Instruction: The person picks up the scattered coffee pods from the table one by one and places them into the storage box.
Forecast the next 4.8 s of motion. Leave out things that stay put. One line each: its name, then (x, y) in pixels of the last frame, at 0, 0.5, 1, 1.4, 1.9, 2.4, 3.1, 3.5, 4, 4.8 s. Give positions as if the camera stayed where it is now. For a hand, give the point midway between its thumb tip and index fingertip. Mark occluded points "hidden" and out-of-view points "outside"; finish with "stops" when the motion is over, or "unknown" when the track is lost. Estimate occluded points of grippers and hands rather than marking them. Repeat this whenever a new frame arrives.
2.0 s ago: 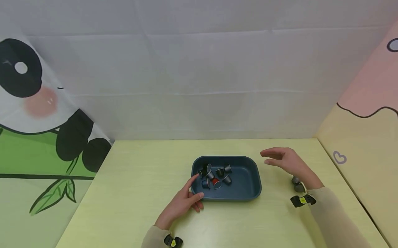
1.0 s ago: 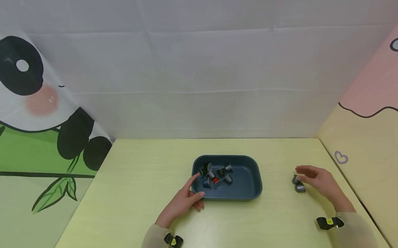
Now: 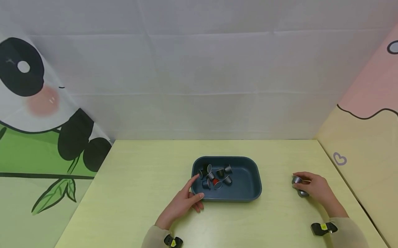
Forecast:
silver coffee pod: (297, 181) (298, 179) (297, 173) (294, 168) (284, 159) (269, 151) (242, 142) (235, 144) (229, 149) (218, 165)
right hand: (286, 180) (287, 178) (287, 172) (284, 167) (275, 160) (260, 152) (235, 144) (228, 144) (222, 149) (212, 165)

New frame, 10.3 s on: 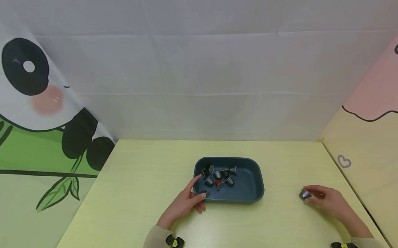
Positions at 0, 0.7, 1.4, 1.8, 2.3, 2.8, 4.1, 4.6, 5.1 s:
silver coffee pod: (305, 195) (302, 194) (305, 191) (305, 188) (300, 184) (286, 179) (254, 159) (241, 150) (232, 146)
right hand: (297, 194) (294, 195) (296, 191) (297, 189) (293, 184) (279, 179) (247, 160) (235, 151) (226, 146)

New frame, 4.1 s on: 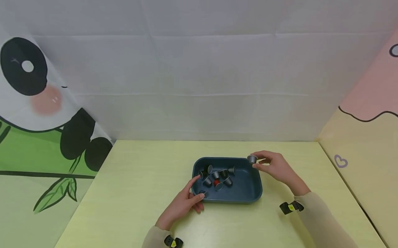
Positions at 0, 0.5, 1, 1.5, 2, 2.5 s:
silver coffee pod: (252, 159) (240, 151) (230, 146) (225, 151) (217, 165) (215, 168)
right hand: (245, 161) (233, 152) (224, 147) (220, 152) (213, 165) (210, 168)

